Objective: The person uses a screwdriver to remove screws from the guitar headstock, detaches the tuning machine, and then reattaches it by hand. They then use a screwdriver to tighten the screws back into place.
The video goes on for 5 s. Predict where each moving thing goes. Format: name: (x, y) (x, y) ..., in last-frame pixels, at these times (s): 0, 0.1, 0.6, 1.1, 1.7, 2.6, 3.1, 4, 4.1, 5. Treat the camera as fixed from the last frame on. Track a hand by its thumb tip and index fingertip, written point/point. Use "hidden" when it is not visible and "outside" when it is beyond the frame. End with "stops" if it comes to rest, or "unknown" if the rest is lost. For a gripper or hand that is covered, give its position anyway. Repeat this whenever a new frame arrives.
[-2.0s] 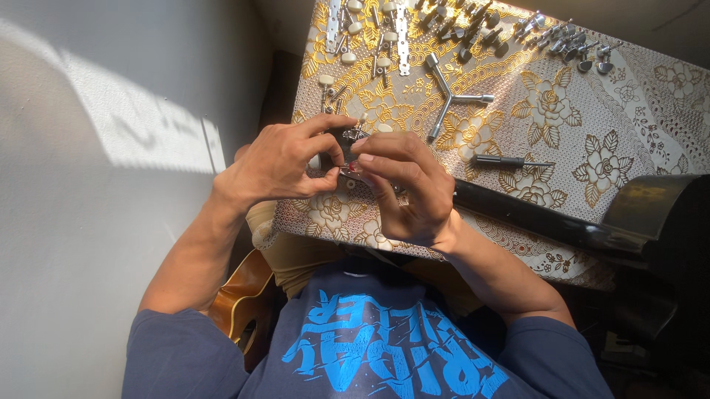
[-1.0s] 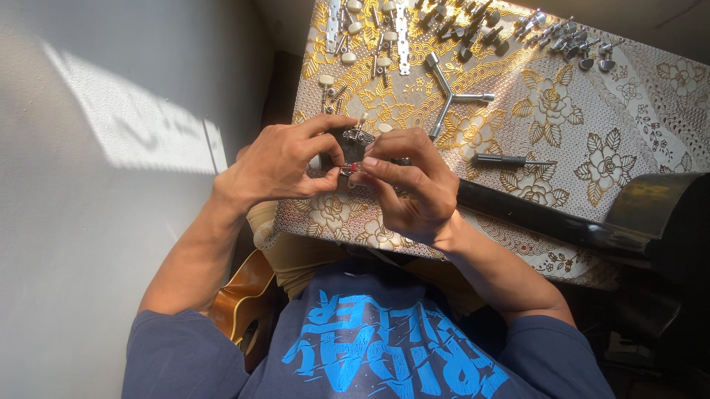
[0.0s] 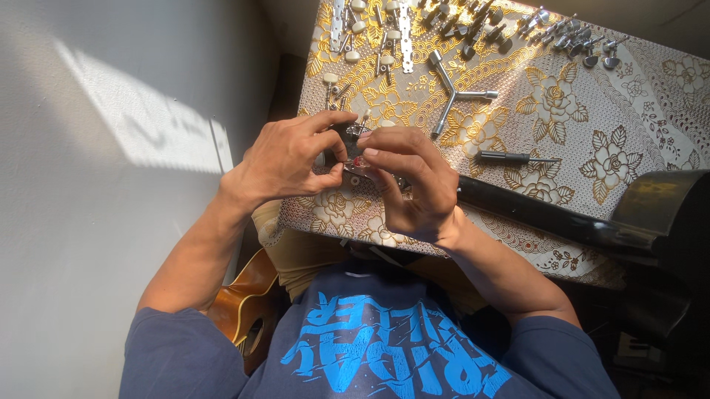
small screwdriver with clear handle and red collar: (358, 162) (359, 162) (366, 163) (450, 155) (460, 162) (428, 167) (449, 163) (457, 162) (456, 162) (443, 166)
left hand: (339, 167)/(336, 160) (339, 165)/(337, 159) (340, 163)/(338, 159) (346, 150)/(344, 148) (326, 86)/(323, 81) (371, 172)/(372, 160) (354, 162)/(350, 152) (358, 164)/(358, 151) stops
right hand: (362, 167)/(362, 155) (361, 166)/(367, 155) (376, 167)/(367, 158) (479, 142)/(489, 128) (488, 154)/(500, 138) (434, 167)/(449, 156) (459, 163)/(477, 151) (472, 162)/(490, 151) (471, 162)/(489, 151) (452, 167)/(470, 155)

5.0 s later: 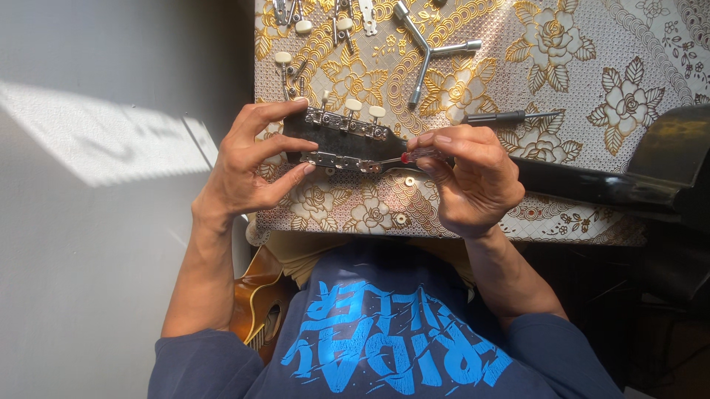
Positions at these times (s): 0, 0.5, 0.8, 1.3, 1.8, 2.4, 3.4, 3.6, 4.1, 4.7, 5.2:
small screwdriver with clear handle and red collar: (406, 158) (392, 161) (388, 163) (380, 172) (372, 166) (373, 165) (365, 164) (364, 164) (367, 165) (372, 167) (375, 171)
left hand: (312, 161)/(315, 149) (312, 161)/(315, 151) (311, 160)/(315, 150) (340, 166)/(338, 148) (358, 164)/(350, 148) (359, 163)/(351, 147) (356, 164)/(354, 160) stops
right hand: (417, 158)/(434, 143) (402, 160)/(416, 146) (395, 168)/(406, 155) (381, 187)/(385, 179) (374, 187)/(389, 174) (377, 189)/(391, 174) (376, 188)/(386, 172) (368, 177)/(379, 172) (400, 229)/(380, 182) (390, 181)/(388, 175) (374, 191)/(390, 180)

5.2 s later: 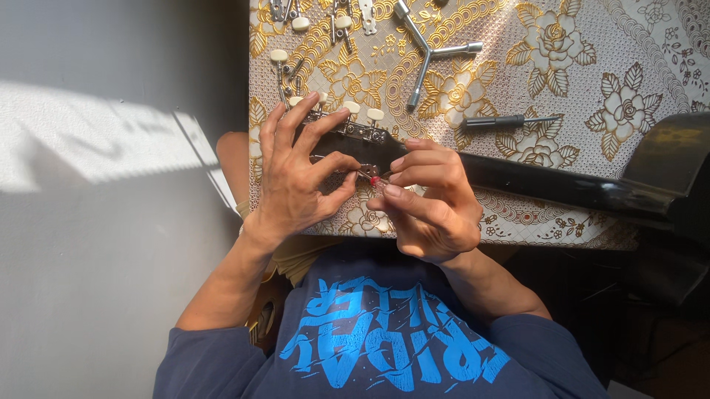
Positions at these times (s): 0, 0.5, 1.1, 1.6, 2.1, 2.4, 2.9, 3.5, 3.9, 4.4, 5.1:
right hand: (373, 201)/(390, 192) (384, 194)/(391, 194) (394, 196)/(400, 197) (394, 222)/(405, 213) (388, 206)/(405, 195) (397, 203)/(398, 199) (390, 206)/(398, 192) (384, 190)/(397, 187) (380, 207)/(401, 195) (381, 199)/(397, 198) (388, 205)/(394, 199)

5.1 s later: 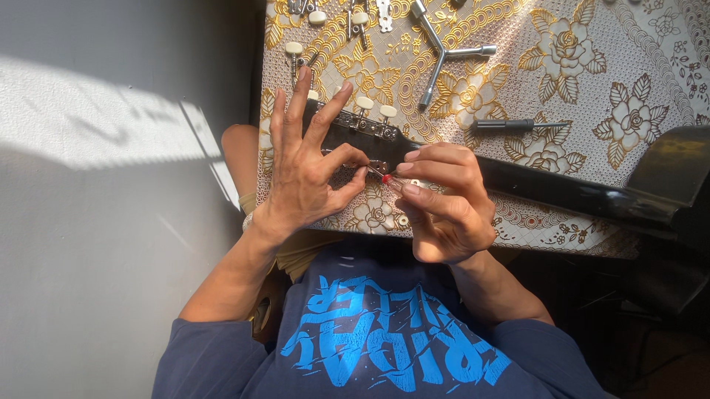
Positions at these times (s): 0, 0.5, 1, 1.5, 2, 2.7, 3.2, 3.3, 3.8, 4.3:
right hand: (403, 198)/(411, 191) (408, 202)/(421, 192) (395, 197)/(408, 191) (398, 199)/(412, 187) (396, 193)/(411, 187) (422, 238)/(406, 193) (407, 178)/(415, 181) (406, 188)/(415, 182) (405, 193)/(417, 184) (405, 197)/(413, 185)

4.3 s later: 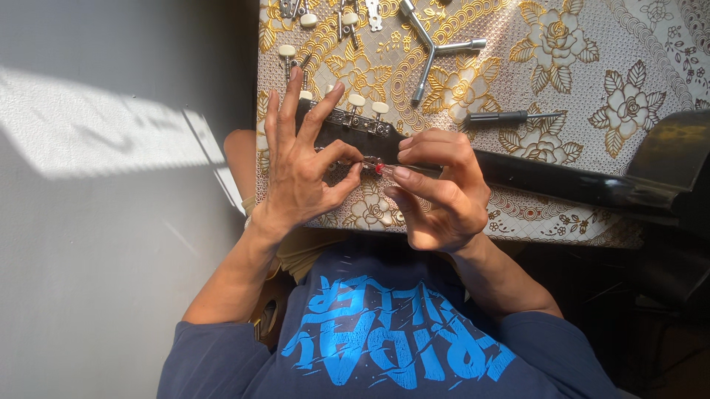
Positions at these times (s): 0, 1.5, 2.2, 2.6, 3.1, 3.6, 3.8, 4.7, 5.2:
right hand: (393, 186)/(400, 173) (393, 187)/(399, 179) (385, 178)/(400, 172) (385, 180)/(408, 170) (385, 173)/(406, 165) (390, 177)/(393, 172) (383, 182)/(389, 172) (387, 183)/(387, 178) (394, 182)/(391, 174)

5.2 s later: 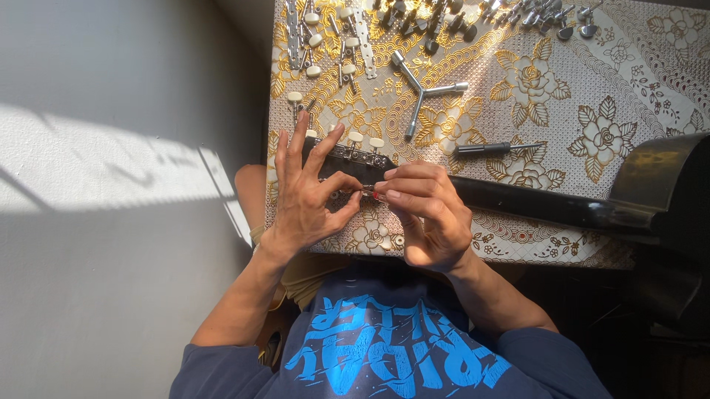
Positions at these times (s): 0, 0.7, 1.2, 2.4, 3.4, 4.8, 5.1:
metal tuning machine plate: (348, 188) (348, 188) (348, 191) (377, 134) (290, 131) (305, 131) (305, 131)
left hand: (360, 190)/(357, 189) (361, 191)/(356, 190) (362, 188)/(356, 189) (293, 162)/(288, 157) (246, 156)/(245, 155) (277, 161)/(273, 162) (302, 186)/(298, 187)
right hand: (385, 204)/(382, 198) (432, 192)/(414, 189) (370, 192)/(366, 184) (398, 165)/(401, 155) (309, 97)/(313, 106) (422, 110)/(398, 106) (473, 140)/(458, 123)

